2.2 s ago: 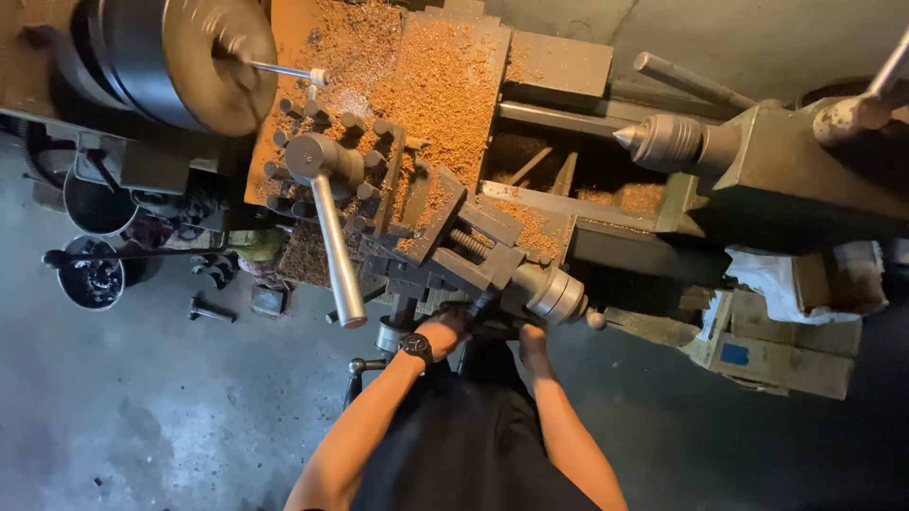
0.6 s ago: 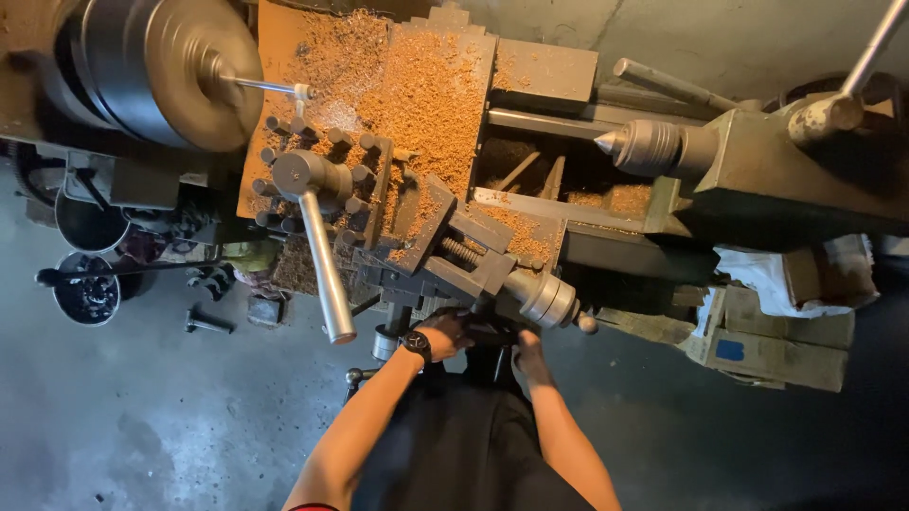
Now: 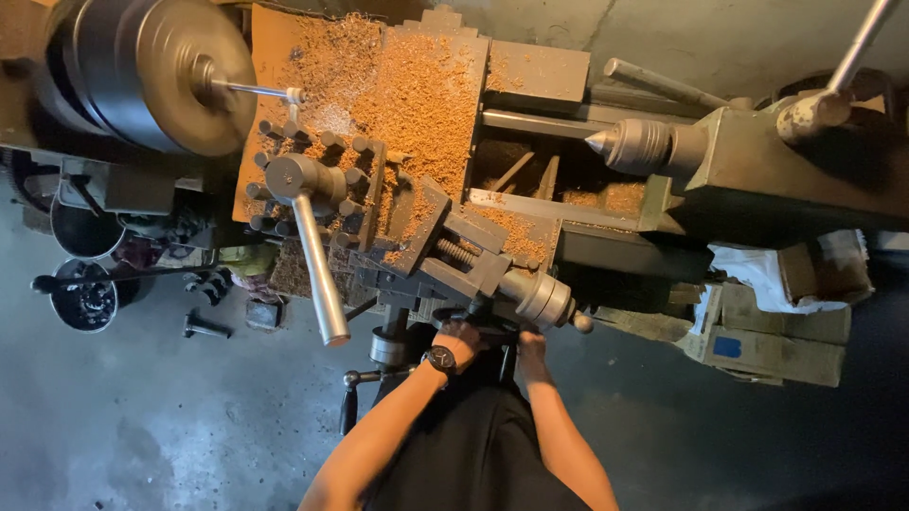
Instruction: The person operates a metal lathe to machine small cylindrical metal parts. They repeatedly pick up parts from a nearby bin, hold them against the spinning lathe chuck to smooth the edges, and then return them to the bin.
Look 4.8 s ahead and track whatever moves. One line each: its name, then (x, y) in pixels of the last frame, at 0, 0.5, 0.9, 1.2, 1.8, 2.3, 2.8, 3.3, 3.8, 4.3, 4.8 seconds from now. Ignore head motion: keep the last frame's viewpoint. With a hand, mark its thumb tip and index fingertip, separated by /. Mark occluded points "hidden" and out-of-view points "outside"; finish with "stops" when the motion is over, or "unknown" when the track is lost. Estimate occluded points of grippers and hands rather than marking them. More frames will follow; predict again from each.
left hand: (485, 347)/(471, 338) (492, 345)/(488, 336) (471, 343)/(465, 336) (479, 344)/(468, 331) (486, 343)/(482, 336) (473, 343)/(474, 318) (489, 346)/(476, 335) (491, 342)/(484, 342) (469, 345)/(462, 337) (486, 346)/(475, 340) (492, 351)/(487, 346)
right hand: (522, 331)/(521, 334) (512, 327)/(506, 332) (517, 328)/(512, 332) (519, 330)/(516, 330) (508, 323)/(504, 329) (517, 328)/(511, 324) (511, 335)/(514, 326) (504, 321)/(503, 321) (514, 330)/(507, 324) (522, 342)/(523, 346) (460, 360)/(464, 350)

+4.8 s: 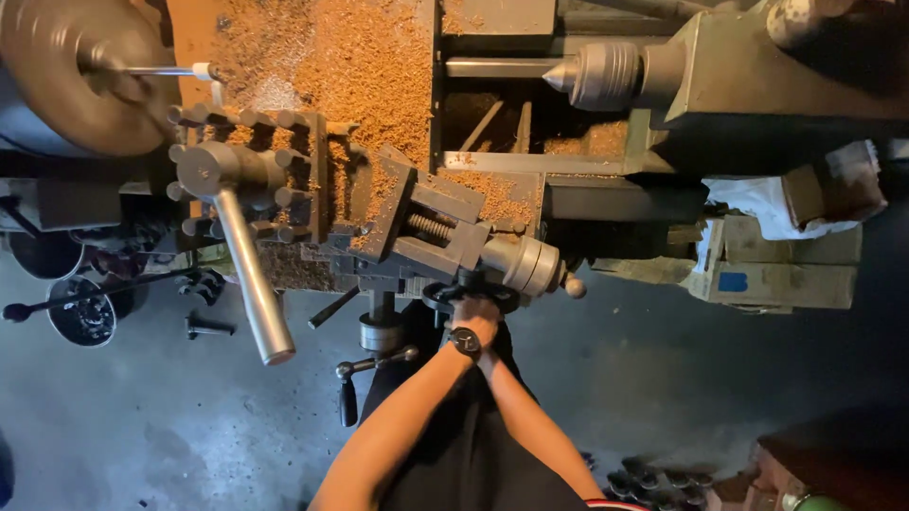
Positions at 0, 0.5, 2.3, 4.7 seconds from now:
metal cross-slide crank handle: (365, 366) (365, 366) (374, 344) hidden
left hand: (491, 318)/(485, 313) (515, 351)/(518, 325) (372, 349)/(380, 333) outside
right hand: (461, 330)/(463, 319) (486, 363)/(487, 345) (509, 303)/(515, 311) unknown

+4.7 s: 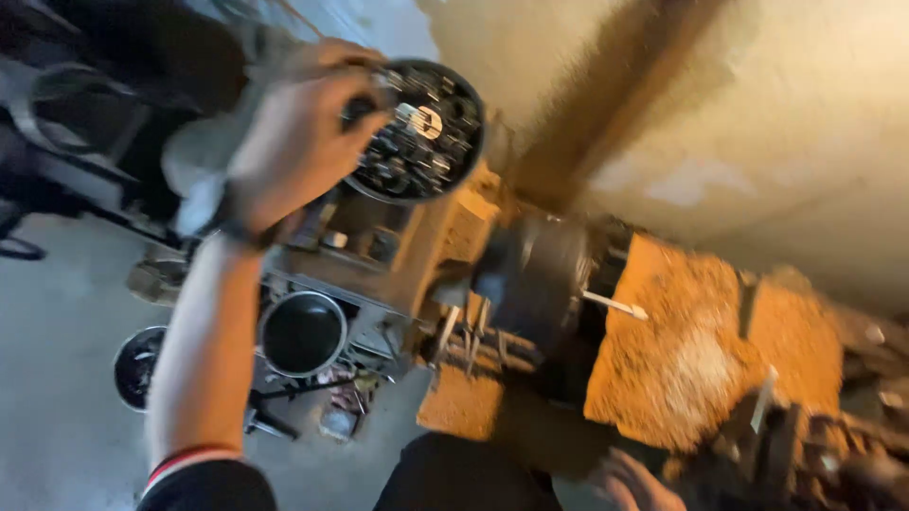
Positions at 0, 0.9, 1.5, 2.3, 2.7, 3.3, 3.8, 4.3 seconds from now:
small cylindrical metal part: (361, 108) (666, 423) (633, 322) (634, 314) stops
left hand: (385, 123)/(378, 104) (581, 422)/(586, 407) (633, 346)/(638, 313) (634, 312)/(641, 299) stops

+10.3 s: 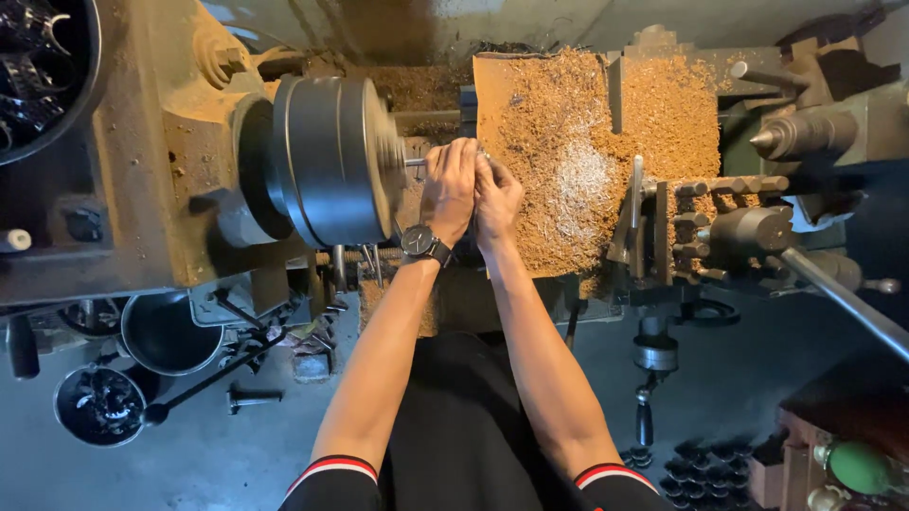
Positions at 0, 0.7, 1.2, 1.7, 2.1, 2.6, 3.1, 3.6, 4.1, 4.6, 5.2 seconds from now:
small cylindrical metal part: (481, 155) (540, 240) (512, 251) (499, 167) (481, 156) stops
left hand: (474, 165)/(474, 138) (509, 253)/(512, 239) (508, 265)/(504, 242) (485, 189)/(471, 150) (477, 163)/(477, 142) (478, 161)/(476, 138) stops
right hand: (483, 157)/(472, 154) (527, 250)/(552, 222) (506, 269)/(527, 237) (506, 173)/(506, 161) (482, 164)/(477, 150) (485, 159)/(476, 155) (485, 156)/(477, 159) (485, 156)/(477, 167) (488, 156)/(476, 153) (484, 154)/(473, 161) (490, 157)/(480, 151)

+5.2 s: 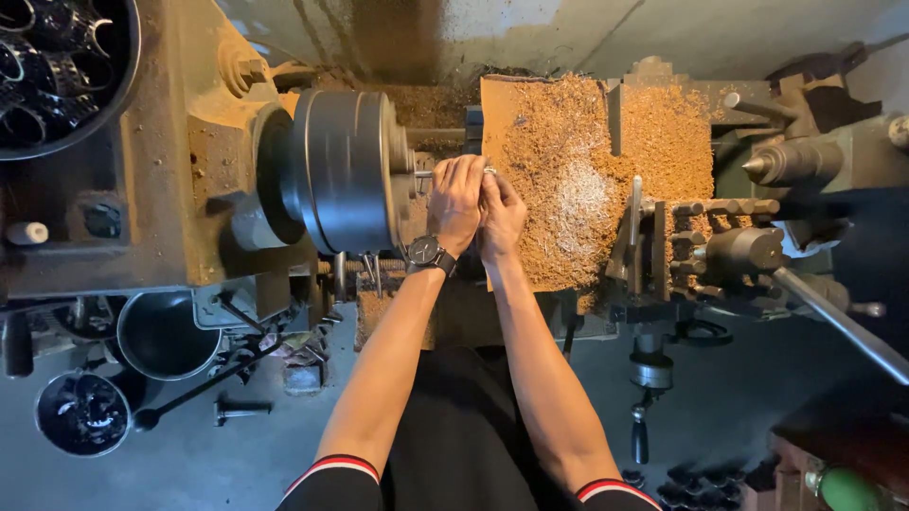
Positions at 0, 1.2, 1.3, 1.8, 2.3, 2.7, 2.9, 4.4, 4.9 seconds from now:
small cylindrical metal part: (489, 172) (486, 170) (485, 169) (488, 169) (488, 172) (505, 185) (529, 219) (233, 338) (130, 373)
left hand: (482, 176)/(483, 152) (482, 179)/(483, 156) (480, 177)/(482, 155) (481, 179)/(484, 155) (480, 180)/(485, 157) (491, 202)/(494, 164) (513, 244)/(513, 210) (242, 337)/(231, 335) (136, 364)/(117, 366)
right hand: (493, 174)/(483, 169) (489, 173)/(480, 169) (488, 171)/(479, 171) (490, 170)/(478, 180) (491, 172)/(480, 175) (520, 170)/(508, 171) (544, 197)/(534, 200) unknown

